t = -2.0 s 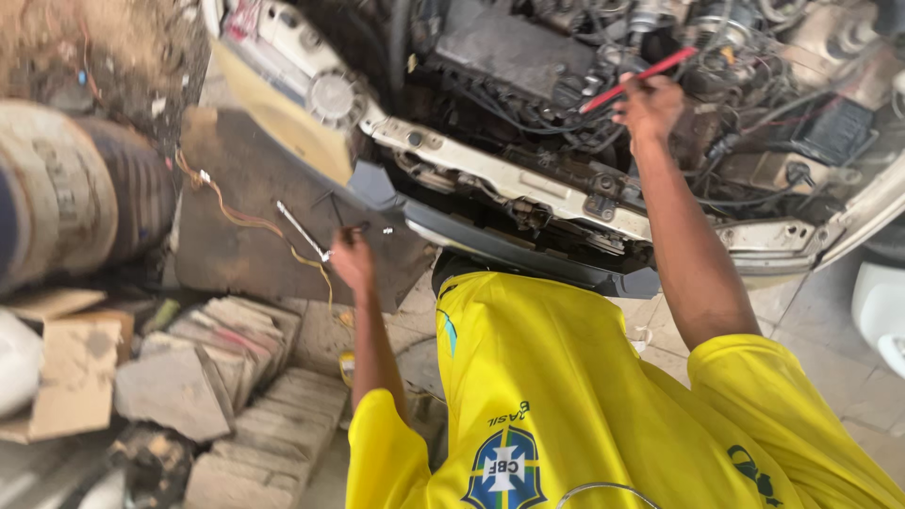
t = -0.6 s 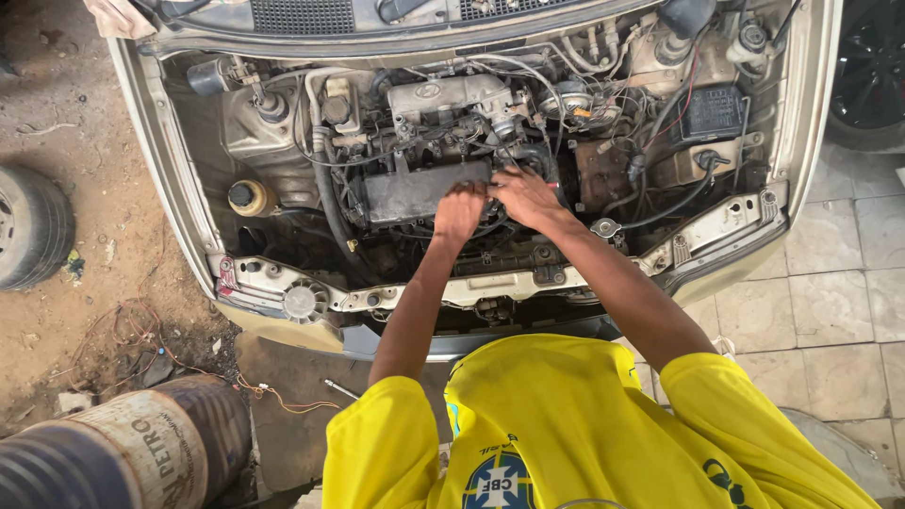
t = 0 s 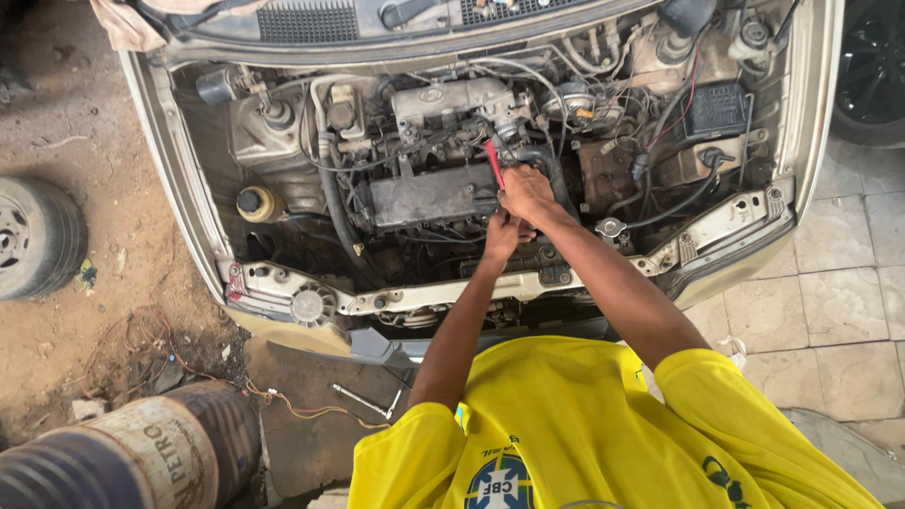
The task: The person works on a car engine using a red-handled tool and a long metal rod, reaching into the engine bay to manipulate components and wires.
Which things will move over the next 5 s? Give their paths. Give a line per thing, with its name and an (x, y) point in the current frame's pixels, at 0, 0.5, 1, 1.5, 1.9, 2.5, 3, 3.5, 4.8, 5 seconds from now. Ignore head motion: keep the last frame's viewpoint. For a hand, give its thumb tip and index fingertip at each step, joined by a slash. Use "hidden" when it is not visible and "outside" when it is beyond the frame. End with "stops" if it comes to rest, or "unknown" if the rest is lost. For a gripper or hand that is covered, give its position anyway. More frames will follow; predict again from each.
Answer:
red T-handle socket wrench: (503, 184) (502, 193) (502, 197) (520, 198) (514, 188) (508, 187) (507, 205) (512, 184) (507, 195) (507, 199)
left hand: (518, 213)/(521, 217) (503, 200)/(501, 187) (507, 210)/(505, 206) (514, 216)/(513, 209) (517, 195)/(514, 191) (505, 200)/(504, 191) (513, 205)/(510, 203) (513, 194)/(508, 197) (510, 194)/(506, 194) (517, 200)/(510, 200)
right hand: (502, 195)/(509, 186) (508, 204)/(512, 173) (509, 212)/(486, 169) (503, 216)/(514, 193) (521, 194)/(511, 187) (496, 183)/(512, 189) (512, 216)/(496, 210) (516, 193)/(515, 183) (511, 204)/(520, 203) (521, 195)/(509, 184)

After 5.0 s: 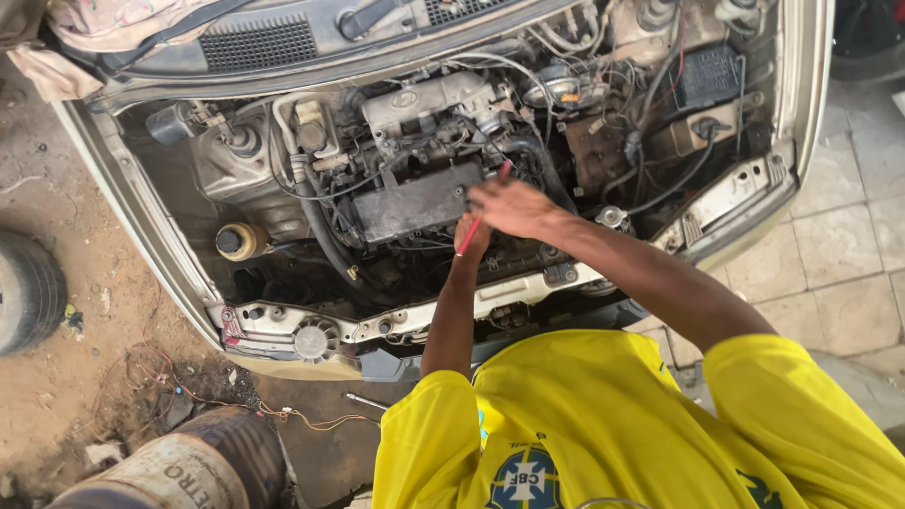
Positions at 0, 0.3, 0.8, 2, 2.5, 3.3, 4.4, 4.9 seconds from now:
red T-handle socket wrench: (482, 211) (492, 200) (489, 196) (501, 207) (545, 152) (497, 144) (459, 160) (462, 168)
left hand: (492, 206)/(486, 206) (488, 201)/(482, 207) (490, 199)/(487, 202) (494, 212)/(488, 204) (486, 232)/(482, 225) (494, 256)/(492, 249) (457, 153)/(474, 151) (479, 172)/(469, 172)
right hand: (495, 210)/(481, 201) (484, 208)/(506, 204) (494, 211)/(501, 191) (519, 206)/(496, 199) (542, 161)/(547, 149) (501, 149)/(497, 140) (462, 174)/(484, 153) (449, 166)/(463, 142)

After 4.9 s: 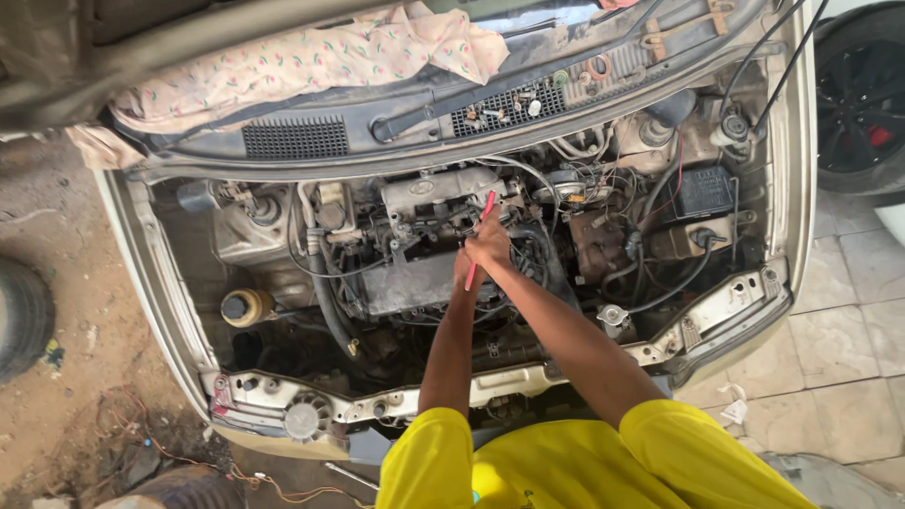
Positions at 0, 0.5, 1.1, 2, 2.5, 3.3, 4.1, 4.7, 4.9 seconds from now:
red T-handle socket wrench: (481, 238) (499, 224) (504, 226) (507, 224) (501, 224) (511, 235) (491, 227) (499, 226) (508, 232)
left hand: (497, 243)/(487, 241) (511, 234)/(500, 231) (514, 234)/(504, 225) (511, 232)/(509, 222) (494, 181)/(504, 172) (518, 212)/(491, 229) (485, 209)/(478, 231) (502, 204)/(487, 211) (514, 211)/(504, 208)
right hand: (468, 234)/(484, 213) (501, 237)/(501, 221) (496, 209)/(553, 210) (500, 235)/(496, 217) (491, 239)/(510, 221) (510, 245)/(516, 237) (507, 242)/(504, 240) (498, 234)/(507, 233) (502, 234)/(504, 237)

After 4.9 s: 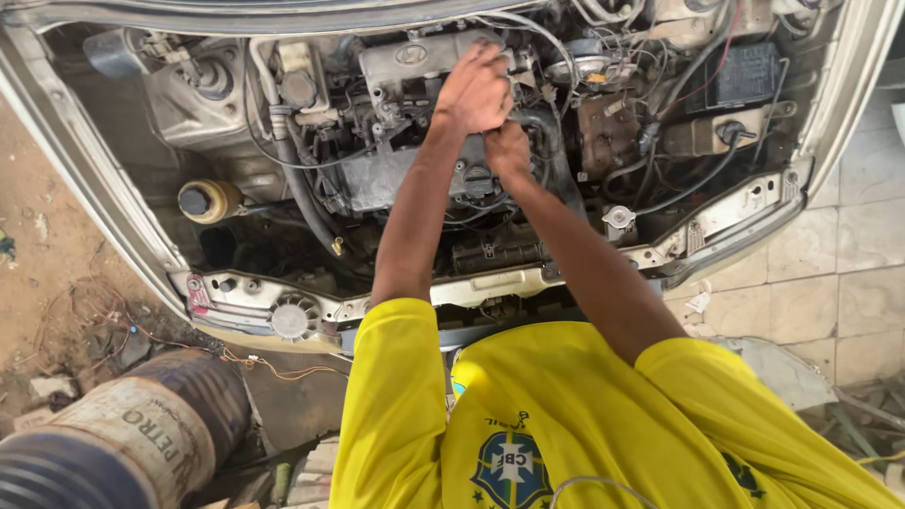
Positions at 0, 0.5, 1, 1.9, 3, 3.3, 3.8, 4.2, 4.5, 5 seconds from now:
red T-handle socket wrench: (498, 124) (517, 147) (570, 155) (513, 100) (569, 182) (577, 182) (583, 257) (492, 208) (477, 197) (453, 202)
left hand: (508, 98)/(495, 95) (509, 119)/(491, 128) (573, 158)/(563, 162) (504, 139)/(480, 118) (558, 178)/(526, 150) (551, 180)/(537, 161) (524, 245)/(519, 233) (471, 211)/(462, 197) (461, 203)/(451, 191) (456, 196)/(453, 191)
right hand: (490, 126)/(492, 130) (517, 164)/(523, 152) (592, 155)/(602, 141) (521, 103)/(507, 110) (561, 188)/(559, 187) (566, 194)/(567, 191) (590, 255)/(592, 249) (494, 221)/(491, 216) (480, 216)/(475, 209) (464, 224)/(453, 210)

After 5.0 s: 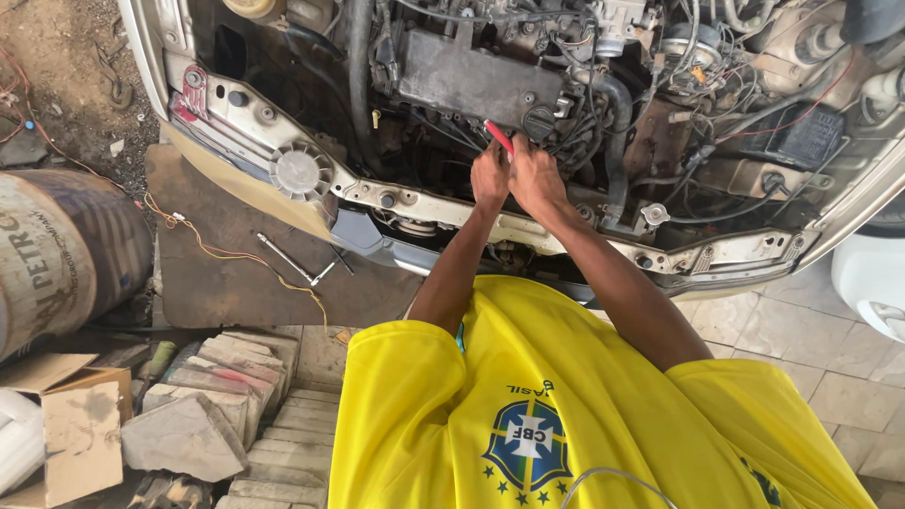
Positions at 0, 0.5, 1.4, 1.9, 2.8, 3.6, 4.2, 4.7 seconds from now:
red T-handle socket wrench: (509, 148) (512, 146) (483, 135) (486, 131) (503, 135) (502, 135) (466, 148) (495, 142)
left hand: (506, 148)/(504, 143) (504, 149)/(501, 132) (481, 113)/(479, 111) (459, 86)/(451, 105) (504, 141)/(470, 139) (506, 136)/(478, 135) (469, 153)/(455, 166) (506, 172)/(505, 173)
right hand: (518, 170)/(518, 151) (516, 158)/(522, 143) (488, 155)/(481, 139) (503, 146)/(516, 146) (526, 145)/(522, 134) (534, 138)/(526, 134) (474, 127)/(486, 128) (484, 135)/(506, 124)

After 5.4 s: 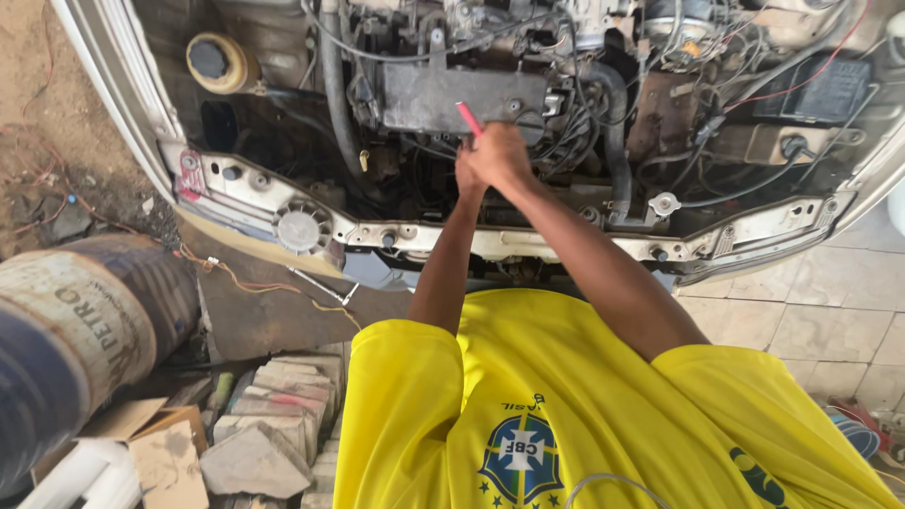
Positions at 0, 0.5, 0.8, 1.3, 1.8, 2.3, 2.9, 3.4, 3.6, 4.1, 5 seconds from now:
red T-handle socket wrench: (478, 136) (482, 117) (475, 122) (467, 131) (494, 163) (492, 157) (486, 158) (454, 160) (472, 140) (493, 125) (447, 161)
left hand: (496, 141)/(478, 124) (510, 121)/(513, 108) (478, 102)/(489, 83) (479, 115)/(489, 101) (491, 125)/(491, 122) (440, 135)/(449, 122) (491, 160)/(470, 160) (467, 155)/(456, 164) (482, 137)/(473, 153) (496, 136)/(485, 158) (459, 179)/(473, 186)
right hand: (473, 146)/(478, 143) (473, 130)/(489, 113) (469, 128)/(480, 121) (469, 138)/(475, 129) (465, 170)/(470, 144) (497, 138)/(524, 165) (493, 139)/(515, 161) (455, 142)/(473, 139) (475, 124)/(499, 116) (494, 31)/(498, 61) (381, 119)/(408, 135)

